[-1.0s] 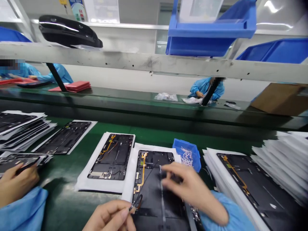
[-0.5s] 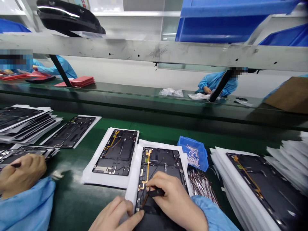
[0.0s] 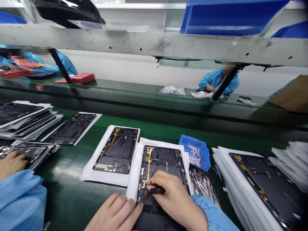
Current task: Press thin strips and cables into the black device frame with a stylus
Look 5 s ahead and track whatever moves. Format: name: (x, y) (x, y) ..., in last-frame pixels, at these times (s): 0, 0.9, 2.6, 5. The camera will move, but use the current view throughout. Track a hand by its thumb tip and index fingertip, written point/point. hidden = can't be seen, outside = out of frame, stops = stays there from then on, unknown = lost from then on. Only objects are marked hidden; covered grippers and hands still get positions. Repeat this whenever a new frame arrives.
black tweezer-style stylus: (157, 191) (155, 193) (165, 168) (158, 193)
thin copper-black strip: (146, 196) (145, 197) (150, 187) (151, 186)
right hand: (154, 188)/(147, 190) (156, 188)/(147, 189) (159, 168)/(159, 171) (173, 187)/(159, 170)

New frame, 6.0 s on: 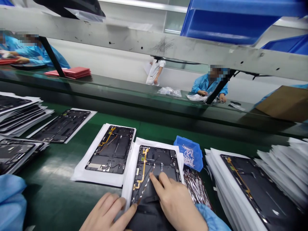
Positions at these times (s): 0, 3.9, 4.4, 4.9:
black tweezer-style stylus: (152, 198) (203, 201) (228, 206) (168, 183)
thin copper-black strip: (145, 187) (110, 142) stops
thin copper-black strip: hidden (194, 191) (208, 205) (156, 175)
right hand: (164, 190)/(151, 174) (202, 201)/(201, 205) (208, 194)/(207, 203) (150, 186)/(154, 192)

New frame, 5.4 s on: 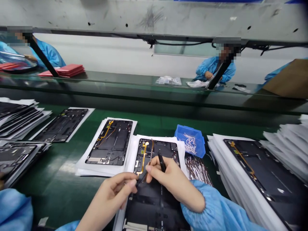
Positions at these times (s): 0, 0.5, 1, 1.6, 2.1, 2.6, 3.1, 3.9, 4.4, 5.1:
black tweezer-style stylus: (162, 164) (159, 164) (170, 176) (164, 176) (165, 177) (163, 190) (159, 193) (157, 192) (157, 193) (156, 200)
thin copper-black strip: (150, 160) (149, 160) (147, 169) (149, 167) (149, 166) (148, 178) (147, 175) (148, 176) (149, 176) (133, 197)
left hand: (136, 179)/(137, 179) (140, 182)/(139, 188) (137, 179)/(135, 190) (138, 180)/(136, 191) (140, 181)/(138, 192) (128, 186)/(128, 188) (130, 192)/(130, 196) (131, 192)/(130, 195) (132, 189)/(132, 194) (113, 181)/(132, 188)
right hand: (144, 166)/(148, 172) (142, 167)/(146, 173) (162, 158)/(148, 172) (148, 173)/(147, 180) (147, 175)/(143, 177) (140, 187)/(140, 192) (140, 189)/(136, 195) (138, 189)/(135, 196) (138, 189)/(135, 199) (136, 195)/(132, 201)

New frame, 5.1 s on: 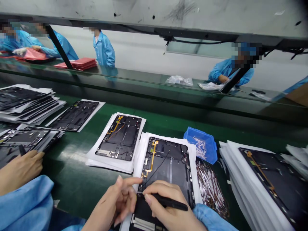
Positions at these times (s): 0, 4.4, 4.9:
black tweezer-style stylus: (167, 201) (168, 192) (215, 142)
white strip backing: hidden (154, 186) (205, 146)
right hand: (146, 193)/(142, 199) (165, 183)/(160, 188) (213, 140)/(210, 141)

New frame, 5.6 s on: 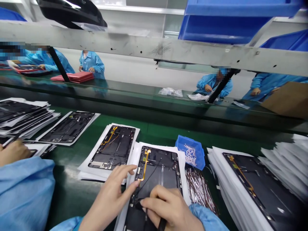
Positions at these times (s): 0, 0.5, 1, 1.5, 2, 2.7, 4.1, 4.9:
black tweezer-style stylus: (162, 223) (163, 224) (160, 216) (157, 186) (156, 184) (151, 190) (150, 192) (148, 192)
thin copper-black strip: (138, 204) (140, 204) (140, 202) (142, 191) (141, 190) (142, 192) (141, 192) (143, 189)
left hand: (135, 181)/(137, 169) (138, 182)/(145, 173) (132, 180)/(132, 172) (129, 218)/(136, 205) (133, 220)/(136, 204) (130, 220)/(135, 204) (132, 220)/(136, 203) (134, 215)/(140, 199)
right hand: (150, 204)/(141, 202) (150, 207)/(142, 205) (149, 198)/(140, 196) (148, 182)/(144, 184) (149, 182)/(145, 185) (151, 182)/(145, 183) stops

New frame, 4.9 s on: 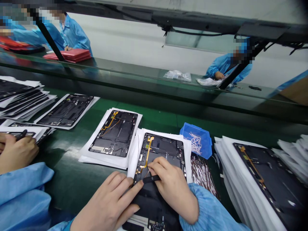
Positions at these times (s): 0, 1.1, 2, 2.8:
black tweezer-style stylus: (151, 179) (166, 156) (160, 159) (151, 205)
thin copper-black strip: (145, 176) (151, 169) stops
left hand: (136, 201)/(142, 185) (140, 200)/(146, 182) (141, 198)/(145, 181) (135, 198)/(136, 178)
right hand: (154, 170)/(147, 169) (159, 155)/(159, 157) (163, 159)/(158, 158) (158, 191)/(145, 176)

